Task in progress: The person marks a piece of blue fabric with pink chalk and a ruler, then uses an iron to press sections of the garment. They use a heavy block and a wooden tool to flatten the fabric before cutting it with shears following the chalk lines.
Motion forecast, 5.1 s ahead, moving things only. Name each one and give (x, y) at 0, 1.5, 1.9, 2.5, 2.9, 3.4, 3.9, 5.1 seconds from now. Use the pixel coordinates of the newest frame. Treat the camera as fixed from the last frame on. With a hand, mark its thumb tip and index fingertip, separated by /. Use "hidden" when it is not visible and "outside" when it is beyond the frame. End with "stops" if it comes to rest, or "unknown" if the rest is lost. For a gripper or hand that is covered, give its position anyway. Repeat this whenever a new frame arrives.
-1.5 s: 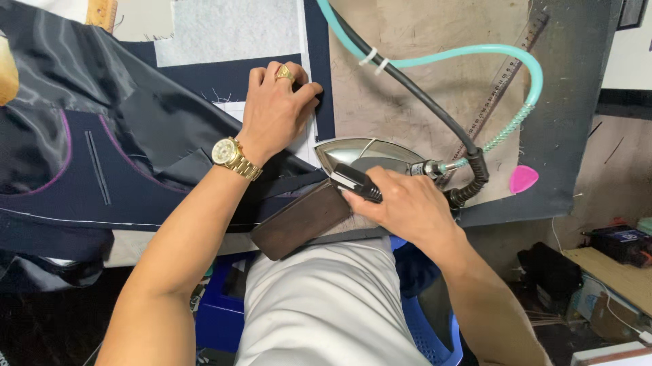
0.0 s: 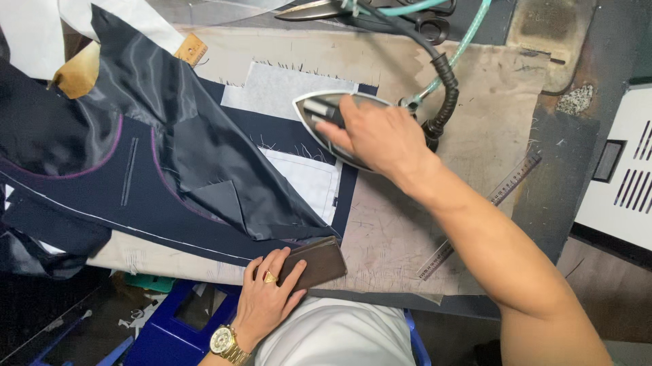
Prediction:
steam iron with black handle: (351, 129) (459, 177) (422, 197) (394, 204) (371, 192) (385, 169) (397, 133) (397, 130)
heavy dark metal block: (306, 266) (306, 83) (300, 82) (304, 85) (304, 85) (304, 85) (304, 85) (305, 78)
left hand: (304, 288)/(303, 262) (321, 110)/(301, 77) (321, 110)/(300, 77) (335, 124)/(362, 130) (340, 127)/(366, 130) (341, 92)/(359, 90) (334, 92)/(359, 85) (321, 100)/(310, 67)
right hand: (318, 129)/(351, 112) (458, 151)/(464, 154) (419, 177)/(428, 183) (376, 218)/(389, 213) (343, 198)/(373, 199) (374, 158)/(394, 168) (391, 114)/(413, 133) (385, 110)/(410, 124)

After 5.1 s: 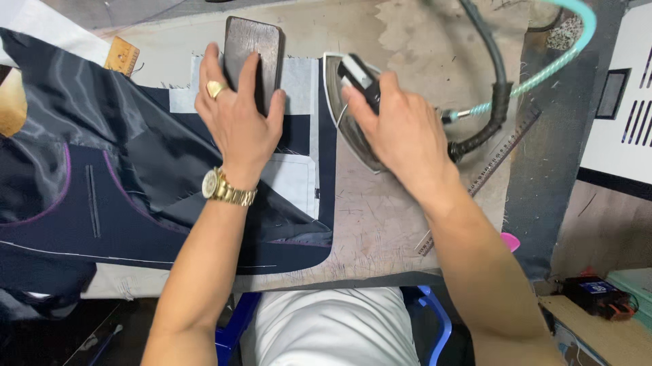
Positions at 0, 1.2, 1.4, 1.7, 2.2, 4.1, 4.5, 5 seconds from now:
steam iron with black handle: (367, 112) (460, 91) (459, 88) (460, 87) outside (563, 34) stops
heavy dark metal block: (252, 71) (282, 71) (237, 60) (324, 155) (333, 93) (294, 31) stops
clear plastic ruler: (479, 181) (479, 181) (479, 181) (479, 181) (479, 181) (439, 199) (457, 142) (464, 140)
left hand: (279, 91)/(257, 57) (291, 112)/(282, 68) (261, 98)/(227, 56) (342, 173)/(322, 152) (331, 121)/(340, 84) unknown
right hand: (348, 92)/(380, 101) (451, 54)/(467, 71) (449, 53)/(464, 68) (450, 53)/(460, 64) outside (393, 243)/(394, 223) (424, 205)/(426, 181) (359, 240)/(355, 229)

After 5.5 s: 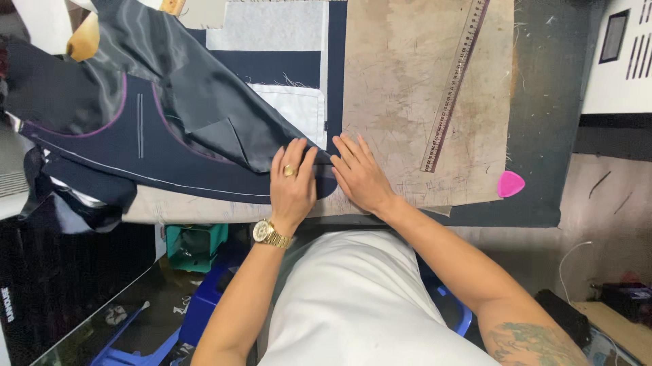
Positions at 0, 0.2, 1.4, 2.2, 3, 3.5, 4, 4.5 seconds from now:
navy blue lined garment panel: (194, 117) (194, 117) (194, 117) (213, 139) (225, 95) (214, 103) stops
left hand: (311, 166)/(315, 148) (322, 154)/(325, 133) (280, 144)/(277, 111) (86, 185)/(95, 161) (119, 46)/(107, 18) (261, 106)/(264, 94) (339, 112)/(346, 92) (272, 121)/(279, 111)
right hand: (331, 168)/(331, 156) (337, 185)/(337, 175) (333, 147)/(351, 127) (384, 178)/(367, 170) outside (338, 137)/(355, 118) (370, 184)/(381, 170) (351, 111)/(346, 94)

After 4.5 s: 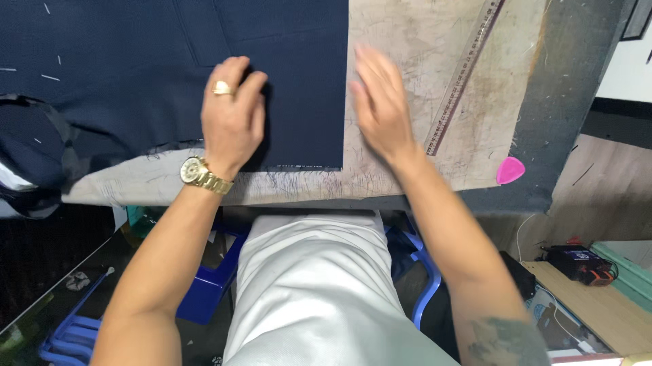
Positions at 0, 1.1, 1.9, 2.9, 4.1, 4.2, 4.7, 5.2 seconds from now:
navy blue lined garment panel: (178, 76) (178, 76) (178, 76) (178, 76) (264, 65) (267, 72) (227, 135) (231, 123)
left hand: (255, 94)/(264, 81) (290, 232)/(261, 229) (177, 166)/(170, 149) (18, 22)/outside (109, 13)/(100, 3) (100, 20)/(94, 23) (147, 238)/(158, 227) (165, 251)/(146, 232)
right hand: (355, 87)/(351, 65) (321, 35)/(319, 3) (327, 129)/(335, 112) (346, 71)/(349, 66) (421, 114)/(442, 102) (429, 115)/(454, 102) (300, 73)/(303, 57) (302, 182)/(304, 170)

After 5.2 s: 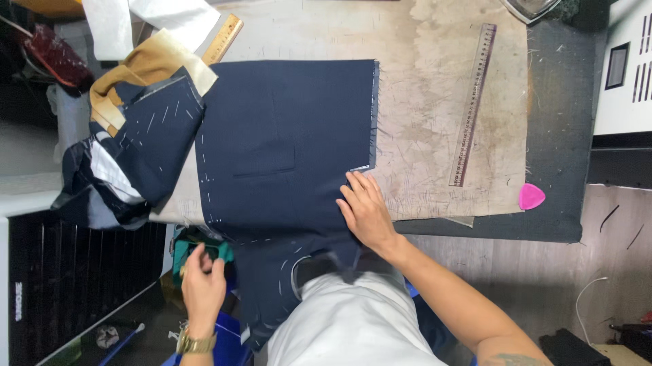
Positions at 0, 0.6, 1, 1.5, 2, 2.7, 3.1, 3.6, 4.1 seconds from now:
clear plastic ruler: (473, 105) (473, 105) (484, 111) (453, 129) (353, 111) (369, 115) stops
pink triangular chalk: (530, 197) (530, 197) (530, 197) (530, 197) (528, 200) (376, 199) (373, 195) stops
left hand: (220, 259)/(206, 244) (281, 97)/(277, 72) (349, 97)/(352, 78) (434, 176)/(433, 176) (352, 141)/(343, 122) (372, 139)/(373, 103) stops
right hand: (338, 199)/(340, 189) (380, 104)/(389, 93) (456, 164)/(476, 163) (427, 189)/(431, 183) (514, 204)/(539, 195) (370, 195)/(375, 197) (368, 189)/(368, 193) stops

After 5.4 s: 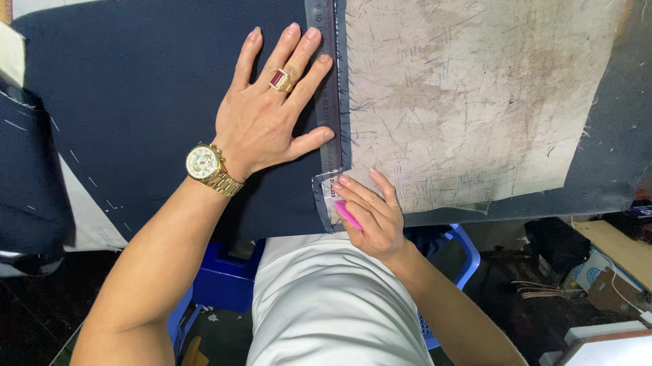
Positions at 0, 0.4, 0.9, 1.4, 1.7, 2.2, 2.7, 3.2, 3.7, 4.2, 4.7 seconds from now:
clear plastic ruler: (327, 89) (324, 77) (319, 85) (321, 73) (321, 69) (321, 68) (322, 69) (321, 68) (322, 65) (322, 63) (322, 58)
pink triangular chalk: (347, 215) (344, 221) (335, 237) (416, 127) (395, 107) (393, 102) (393, 133) (396, 128) outside outside outside
left hand: (339, 131)/(330, 57) (334, 137)/(322, 40) (333, 134)/(317, 19) (327, 137)/(316, 22) (330, 136)/(318, 20) (330, 135)/(318, 20) (330, 136)/(320, 21) (330, 136)/(319, 21) (331, 134)/(322, 19) stops
right hand: (338, 207)/(342, 209) (337, 204)/(335, 200) (333, 213)/(327, 206) (410, 112)/(399, 120) (400, 96)/(384, 101) (408, 90)/(372, 88) (368, 117)/(375, 124) (379, 113)/(385, 104) (380, 10)/outside outside outside

